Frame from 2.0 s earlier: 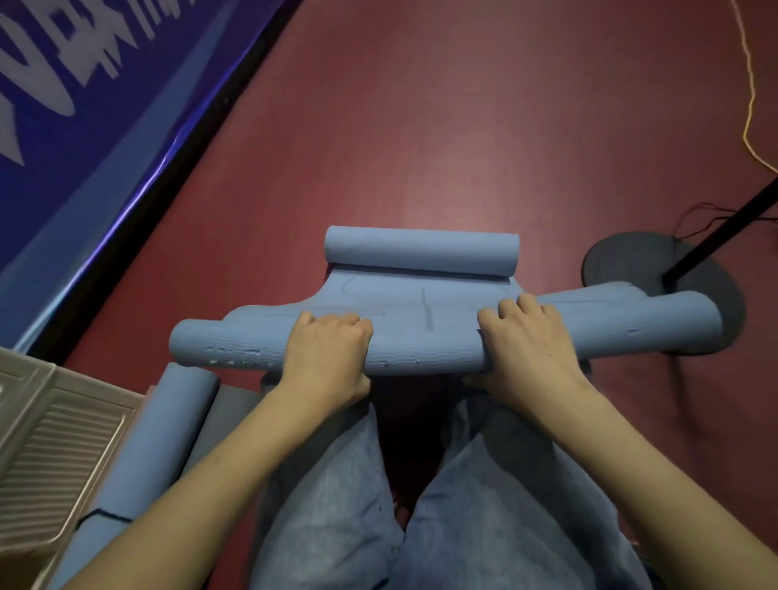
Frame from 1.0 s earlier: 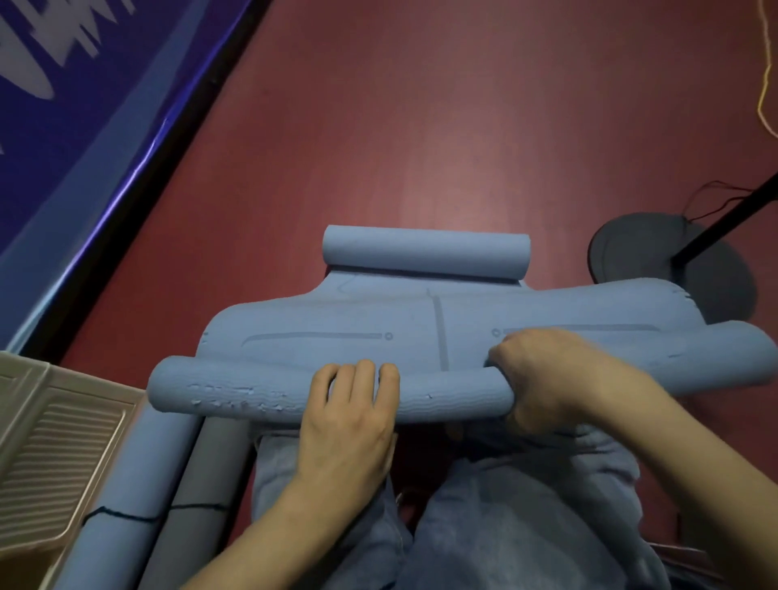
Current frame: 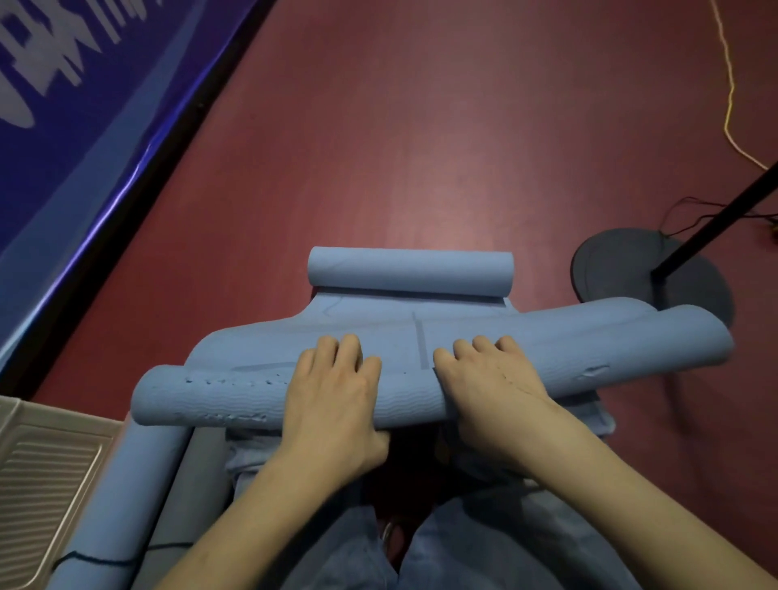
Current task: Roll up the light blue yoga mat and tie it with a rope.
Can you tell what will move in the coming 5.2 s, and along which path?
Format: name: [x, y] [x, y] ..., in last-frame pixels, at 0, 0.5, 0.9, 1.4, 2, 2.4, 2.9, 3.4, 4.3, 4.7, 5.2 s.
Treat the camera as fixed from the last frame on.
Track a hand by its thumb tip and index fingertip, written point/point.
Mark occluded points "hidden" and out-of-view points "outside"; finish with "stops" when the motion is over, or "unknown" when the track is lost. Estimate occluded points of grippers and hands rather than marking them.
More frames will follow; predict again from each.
light blue yoga mat: [419, 371] [423, 363] [420, 346] [413, 342] [422, 435] [418, 446] [418, 432] [423, 428] [413, 402] [418, 398] [418, 383]
left hand: [372, 437]/[362, 392] [366, 418]/[370, 380] [357, 371]/[367, 343] [363, 373]/[367, 339] [364, 478]/[379, 447] [343, 547]/[358, 499] [359, 534]/[365, 473] [343, 469]/[358, 437] [378, 451]/[383, 413] [377, 466]/[390, 388] [358, 446]/[377, 392]
right hand: [462, 401]/[444, 363] [468, 396]/[458, 376] [448, 382]/[441, 336] [452, 378]/[450, 343] [494, 492]/[475, 452] [482, 526]/[464, 473] [455, 493]/[438, 443] [447, 485]/[439, 432] [470, 482]/[447, 428] [445, 457]/[435, 399] [440, 449]/[433, 381]

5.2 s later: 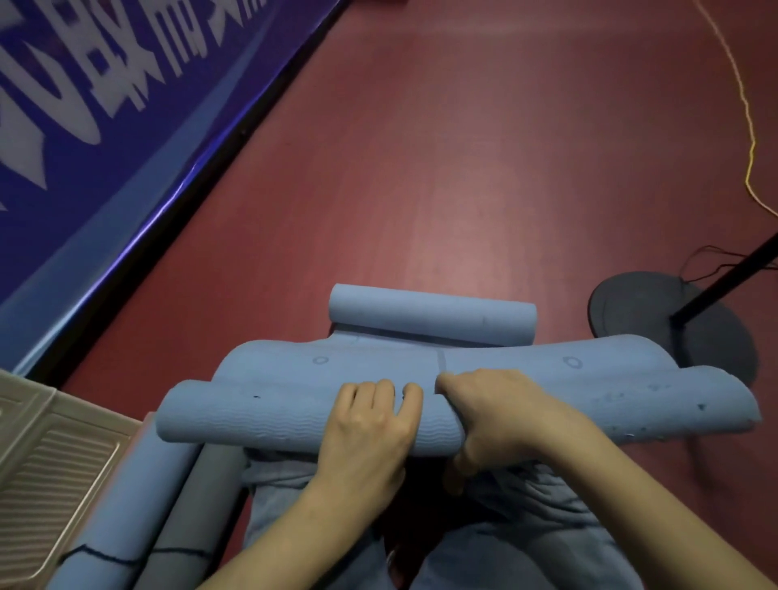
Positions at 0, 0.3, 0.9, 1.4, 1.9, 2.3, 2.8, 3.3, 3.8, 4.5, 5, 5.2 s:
light blue yoga mat: [435, 401] [437, 395] [434, 386] [440, 379] [446, 364] [445, 364] [441, 439] [440, 458] [436, 451] [441, 432] [435, 417] [434, 413]
left hand: [374, 457]/[395, 406] [398, 421]/[406, 385] [405, 418]/[411, 367] [393, 435]/[407, 373] [399, 387]/[413, 351] [404, 380]/[413, 351] [371, 507]/[398, 461] [388, 527]/[404, 469] [400, 494]/[402, 446] [408, 476]/[405, 425] [408, 481]/[400, 422] [416, 476]/[413, 398]
right hand: [453, 466]/[449, 401] [448, 435]/[457, 388] [460, 408]/[450, 380] [472, 437]/[459, 392] [458, 403]/[456, 347] [471, 390]/[467, 350] [502, 526]/[480, 453] [491, 548]/[466, 456] [467, 488]/[442, 436] [469, 506]/[443, 426] [458, 473]/[455, 415] [453, 459]/[448, 407]

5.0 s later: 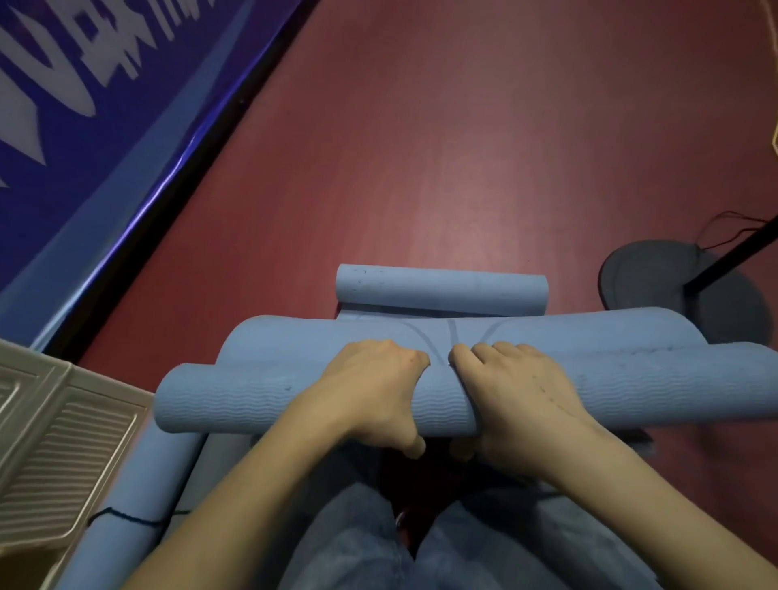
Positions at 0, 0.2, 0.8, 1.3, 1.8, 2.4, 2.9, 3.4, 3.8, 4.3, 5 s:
light blue yoga mat: [445, 383] [444, 379] [450, 369] [443, 354] [445, 347] [449, 340] [451, 323] [444, 331] [450, 379] [456, 397] [460, 389]
left hand: [418, 445]/[410, 388] [426, 440]/[423, 364] [421, 419]/[407, 346] [406, 403]/[395, 349] [420, 394]/[420, 323] [417, 386]/[404, 327] [413, 363]/[404, 315] [405, 371]/[399, 321] [406, 431]/[399, 374] [419, 461]/[424, 377] [417, 427]/[415, 378]
right hand: [468, 437]/[465, 381] [463, 424]/[459, 372] [479, 428]/[454, 365] [462, 396]/[450, 333] [470, 383]/[458, 333] [472, 384]/[450, 326] [468, 362]/[461, 297] [470, 353]/[461, 307] [501, 447]/[485, 375] [484, 457]/[468, 385] [481, 449]/[464, 360]

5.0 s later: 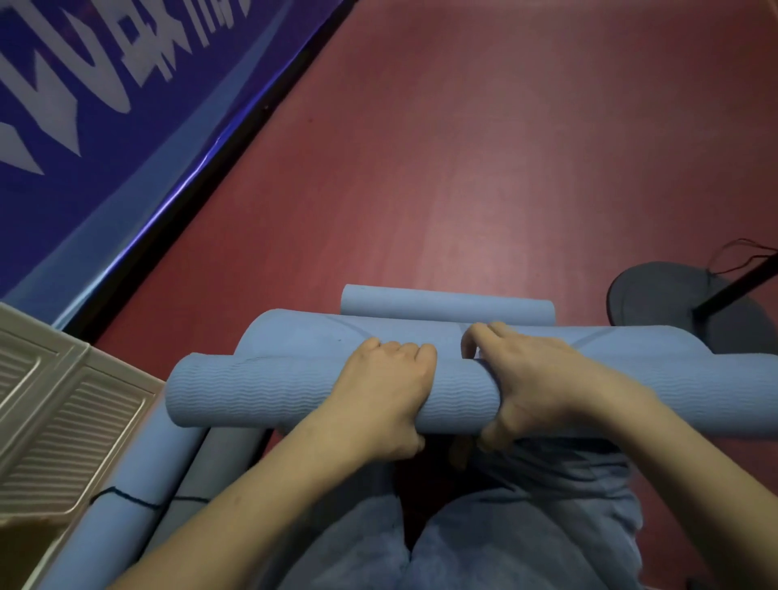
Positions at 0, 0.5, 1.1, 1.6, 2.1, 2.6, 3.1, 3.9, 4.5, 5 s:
light blue yoga mat: [462, 387] [458, 369] [459, 356] [460, 345] [461, 327] [461, 326] [465, 315] [469, 398] [475, 379] [464, 370]
left hand: [418, 422]/[419, 373] [425, 417]/[421, 355] [416, 440]/[410, 324] [412, 389]/[406, 331] [429, 376]/[418, 300] [413, 364]/[406, 308] [419, 354]/[411, 304] [401, 461]/[397, 388] [430, 424]/[414, 358] [411, 422]/[398, 355]
right hand: [479, 445]/[468, 359] [485, 418]/[476, 352] [479, 412]/[459, 342] [470, 401]/[479, 329] [490, 371]/[478, 321] [474, 365]/[464, 308] [496, 364]/[495, 292] [529, 475]/[529, 388] [540, 441]/[520, 368] [504, 411]/[514, 342]

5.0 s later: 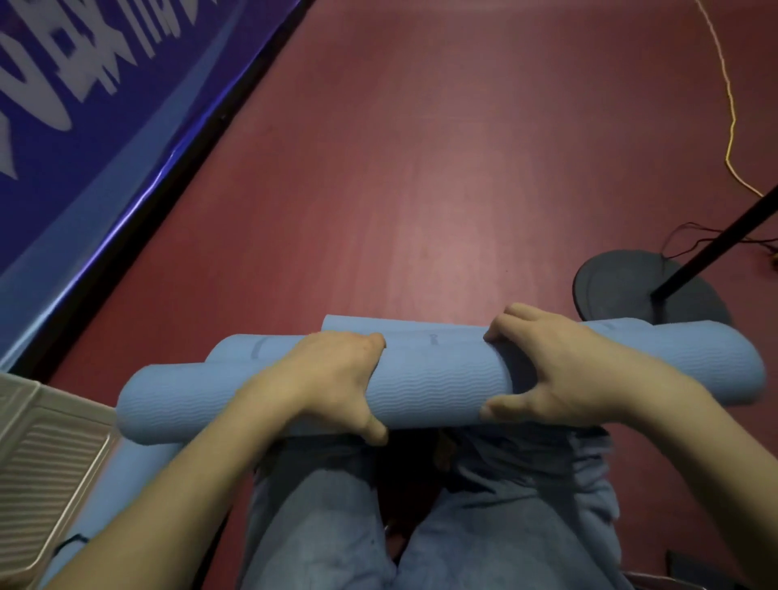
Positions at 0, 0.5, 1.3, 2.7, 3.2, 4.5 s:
light blue yoga mat: [438, 380] [438, 363] [442, 347] [433, 330] [437, 422] [430, 383]
left hand: [389, 437]/[371, 369] [399, 415]/[381, 341] [386, 398]/[364, 342] [382, 378]/[376, 313] [365, 496]/[365, 415] [366, 475]/[358, 379]
right hand: [479, 418]/[484, 347] [496, 411]/[485, 340] [485, 385]/[474, 330] [468, 374]/[471, 304] [490, 499]/[493, 403] [469, 443]/[469, 356]

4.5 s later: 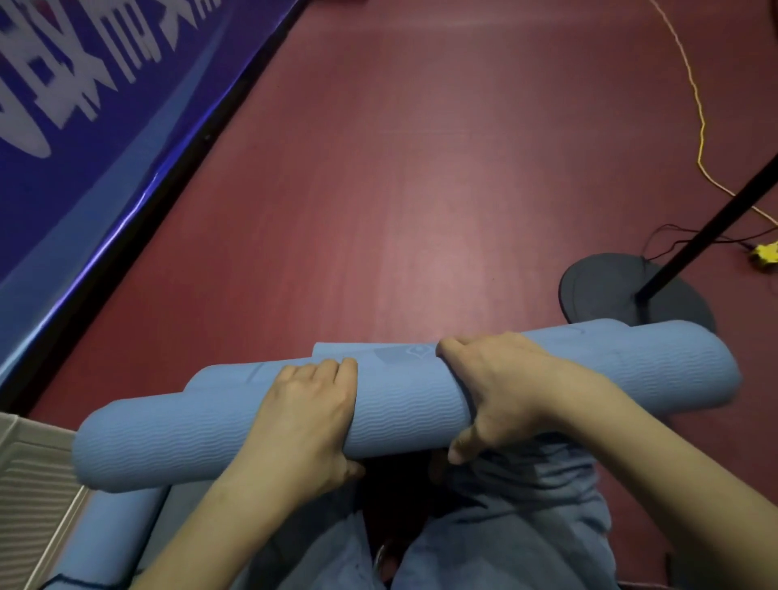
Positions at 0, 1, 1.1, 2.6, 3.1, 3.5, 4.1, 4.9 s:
light blue yoga mat: [411, 401] [408, 370] [408, 368] [412, 359] [407, 421] [408, 390] [405, 375] [416, 445]
left hand: [349, 499]/[339, 400] [371, 444]/[351, 357] [366, 424]/[347, 355] [359, 415]/[346, 343] [346, 495]/[331, 411] [354, 440]/[368, 367] [359, 461]/[349, 351] [371, 549]/[348, 439]
right hand: [450, 462]/[448, 372] [465, 413]/[429, 350] [459, 412]/[425, 348] [463, 403]/[437, 339] [455, 469]/[445, 375] [437, 460]/[441, 357] [441, 425]/[427, 337] [497, 506]/[432, 395]

